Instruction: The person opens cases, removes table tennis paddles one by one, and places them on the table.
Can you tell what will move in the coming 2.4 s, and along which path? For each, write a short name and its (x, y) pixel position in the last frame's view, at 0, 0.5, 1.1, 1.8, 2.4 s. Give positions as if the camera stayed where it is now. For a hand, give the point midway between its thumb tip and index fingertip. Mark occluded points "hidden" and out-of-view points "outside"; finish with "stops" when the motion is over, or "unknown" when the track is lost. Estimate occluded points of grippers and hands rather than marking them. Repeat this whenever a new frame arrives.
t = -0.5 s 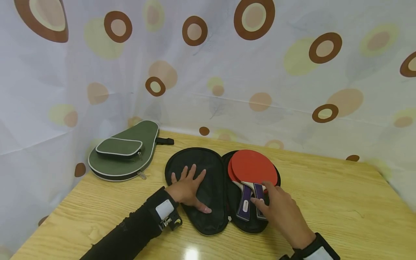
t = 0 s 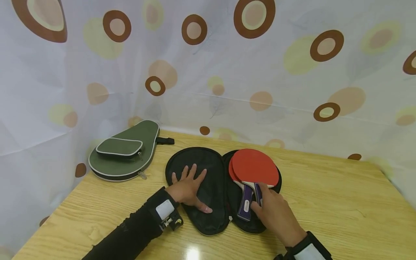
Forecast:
red table tennis paddle: (256, 172) (261, 170) (318, 172) (326, 180) (325, 182)
right hand: (259, 190) (267, 187) (321, 189) (329, 196) (326, 204)

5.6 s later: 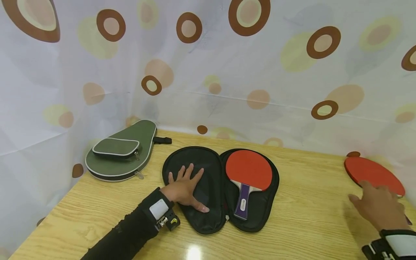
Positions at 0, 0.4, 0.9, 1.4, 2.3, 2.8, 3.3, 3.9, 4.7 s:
red table tennis paddle: (248, 176) (248, 176) (248, 176) (250, 176) (311, 169) (315, 178) (314, 179) (316, 177) (326, 175)
right hand: (356, 191) (276, 181) (241, 192) (247, 192) (312, 184) (316, 194) (316, 199) (322, 200) (331, 195)

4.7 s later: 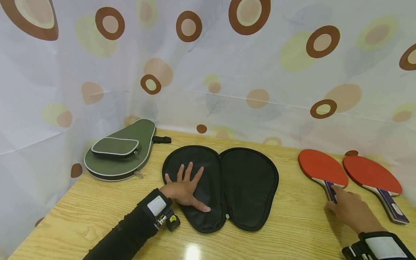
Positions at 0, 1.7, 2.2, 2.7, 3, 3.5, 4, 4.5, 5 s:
maroon paddle case with black lining: hidden hidden (222, 187) (221, 187) (221, 187) (223, 181) (232, 180) (236, 181) (235, 186)

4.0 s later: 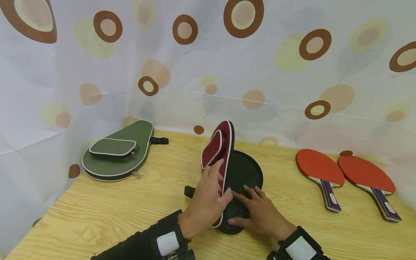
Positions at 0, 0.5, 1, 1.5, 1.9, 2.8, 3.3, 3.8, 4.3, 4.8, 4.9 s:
maroon paddle case with black lining: (228, 179) (232, 181) (231, 185) (231, 186) (237, 186) (243, 196) stops
left hand: (230, 172) (249, 183) (251, 204) (249, 209) (242, 213) (220, 199) (213, 182) (208, 167) (204, 167) (197, 167) (195, 168)
right hand: (235, 204) (239, 210) (258, 206) (254, 182) (244, 177) (244, 186) stops

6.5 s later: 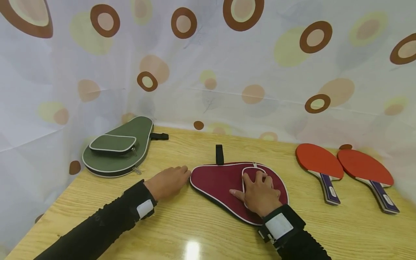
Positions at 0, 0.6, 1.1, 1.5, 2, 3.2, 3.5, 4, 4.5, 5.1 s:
maroon paddle case with black lining: (242, 191) (243, 190) (243, 190) (242, 190) (242, 190) (237, 186) (236, 186) (236, 187) (234, 187) (231, 186)
left hand: (190, 177) (192, 177) (193, 177) (193, 174) (199, 164) (226, 195) (225, 192) (222, 187) (219, 182) (217, 174)
right hand: (242, 180) (241, 180) (241, 180) (241, 181) (241, 181) (241, 177) (247, 184) (247, 196) (242, 189) (236, 189)

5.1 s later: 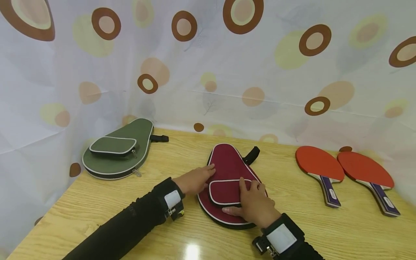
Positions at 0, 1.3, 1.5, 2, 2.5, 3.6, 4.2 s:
maroon paddle case with black lining: (231, 188) (229, 185) (228, 185) (229, 179) (229, 169) (220, 167) (197, 162)
right hand: (236, 191) (235, 195) (235, 205) (236, 200) (237, 190) (252, 189) (252, 191)

